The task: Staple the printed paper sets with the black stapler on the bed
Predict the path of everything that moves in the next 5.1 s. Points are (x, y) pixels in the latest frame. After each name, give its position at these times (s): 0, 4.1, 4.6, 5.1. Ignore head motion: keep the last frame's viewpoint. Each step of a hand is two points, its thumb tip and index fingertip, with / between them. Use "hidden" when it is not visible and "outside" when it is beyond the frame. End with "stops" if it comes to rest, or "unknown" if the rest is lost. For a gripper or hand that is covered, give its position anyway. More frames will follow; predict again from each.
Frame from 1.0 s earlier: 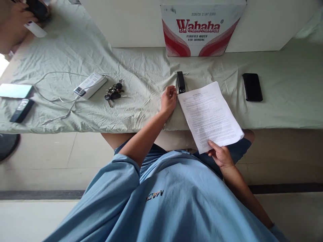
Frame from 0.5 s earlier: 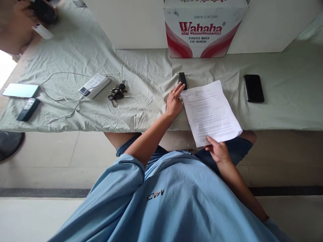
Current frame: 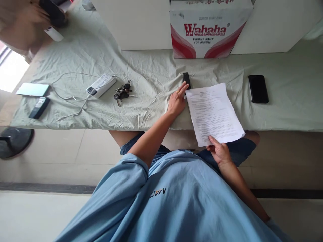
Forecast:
stack of printed white papers: (214, 114) (214, 132) (216, 131) (205, 119)
left hand: (185, 98)/(191, 86) (198, 134)/(199, 136) (199, 133)/(199, 135) (189, 118)/(178, 123)

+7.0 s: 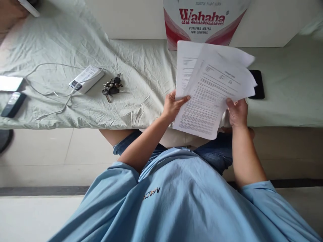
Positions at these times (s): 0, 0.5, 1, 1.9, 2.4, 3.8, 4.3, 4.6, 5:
stack of printed white papers: (211, 87) (209, 102) (209, 104) (206, 105) (203, 102) (219, 88) (216, 83) (218, 87) (210, 115)
left hand: (190, 96)/(186, 95) (180, 93)/(183, 95) (189, 97)/(181, 106) (190, 97)/(180, 106) (189, 99)/(180, 105) (180, 98)/(177, 91) (182, 104)/(182, 94) (185, 91)/(183, 92) (188, 106)/(183, 105)
right hand: (227, 97)/(227, 94) (237, 95)/(234, 99) (234, 95)/(233, 101) (231, 97)/(230, 102) (233, 115)/(230, 119) unknown

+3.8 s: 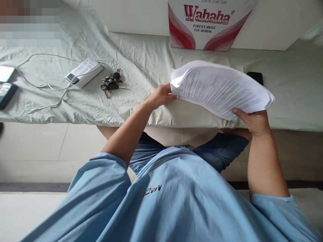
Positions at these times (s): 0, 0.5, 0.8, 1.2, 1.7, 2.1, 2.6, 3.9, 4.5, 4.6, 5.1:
stack of printed white papers: (221, 89) (218, 84) (220, 88) (210, 116) (216, 110) (216, 111) (212, 114) (212, 110) (232, 105) (224, 102) (198, 108)
black stapler: (184, 78) (184, 78) (184, 78) (184, 78) (184, 78) (184, 78) (184, 78) (185, 75) (185, 69) stops
left hand: (181, 98)/(179, 90) (183, 104)/(183, 94) (186, 91)/(184, 92) (189, 106)/(184, 104) (185, 95)/(179, 99) (184, 98)/(178, 102) (180, 95)/(177, 97) (183, 90)/(187, 82) (187, 88)/(189, 97) (195, 94)/(196, 103) (189, 105)/(185, 104)

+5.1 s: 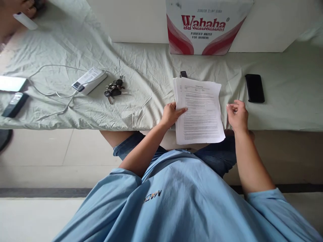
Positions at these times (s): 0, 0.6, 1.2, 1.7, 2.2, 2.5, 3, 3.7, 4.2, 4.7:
left hand: (189, 108)/(185, 107) (182, 108)/(182, 106) (174, 99)/(180, 103) (182, 105)/(185, 106) (183, 105)/(187, 108) (183, 106)/(187, 109) (187, 107)/(189, 111) (187, 107)/(189, 110) (185, 105)/(190, 110) (188, 107)/(189, 110)
right hand: (225, 103)/(232, 101) (215, 103)/(221, 98) (222, 102)/(225, 110) (220, 104)/(221, 107) (216, 104)/(222, 100) (216, 105)/(219, 107) (220, 105)/(220, 105) (220, 105)/(222, 107) stops

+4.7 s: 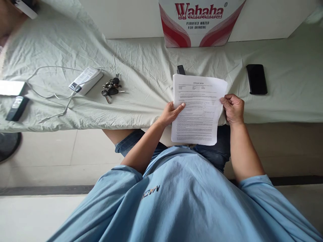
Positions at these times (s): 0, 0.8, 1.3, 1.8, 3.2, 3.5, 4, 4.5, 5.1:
stack of printed white papers: (198, 109) (202, 80) (224, 79) (210, 98) (216, 105) (215, 105) (219, 107) (209, 105) (195, 103)
left hand: (186, 103)/(188, 105) (177, 94)/(187, 94) (173, 89)/(171, 78) (178, 93)/(176, 94) (174, 91)/(178, 78) (180, 91)/(184, 81) (179, 92)/(184, 79) (192, 100)/(192, 106) (183, 102)/(182, 106)
right hand: (219, 98)/(222, 101) (230, 133)/(228, 125) (232, 109)/(241, 96) (223, 109)/(224, 105) (213, 127)/(216, 123) (211, 126)/(215, 122) (213, 130)/(215, 127) unknown

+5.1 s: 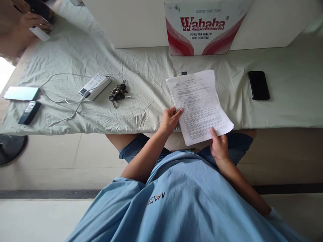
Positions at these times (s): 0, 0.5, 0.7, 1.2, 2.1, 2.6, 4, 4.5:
stack of printed white papers: (199, 108) (200, 109) (203, 111) (203, 111) (204, 112) stops
left hand: (187, 107)/(185, 111) (185, 111)/(184, 108) (182, 107)/(182, 106) (180, 103)/(181, 103) (184, 107)/(187, 107) stops

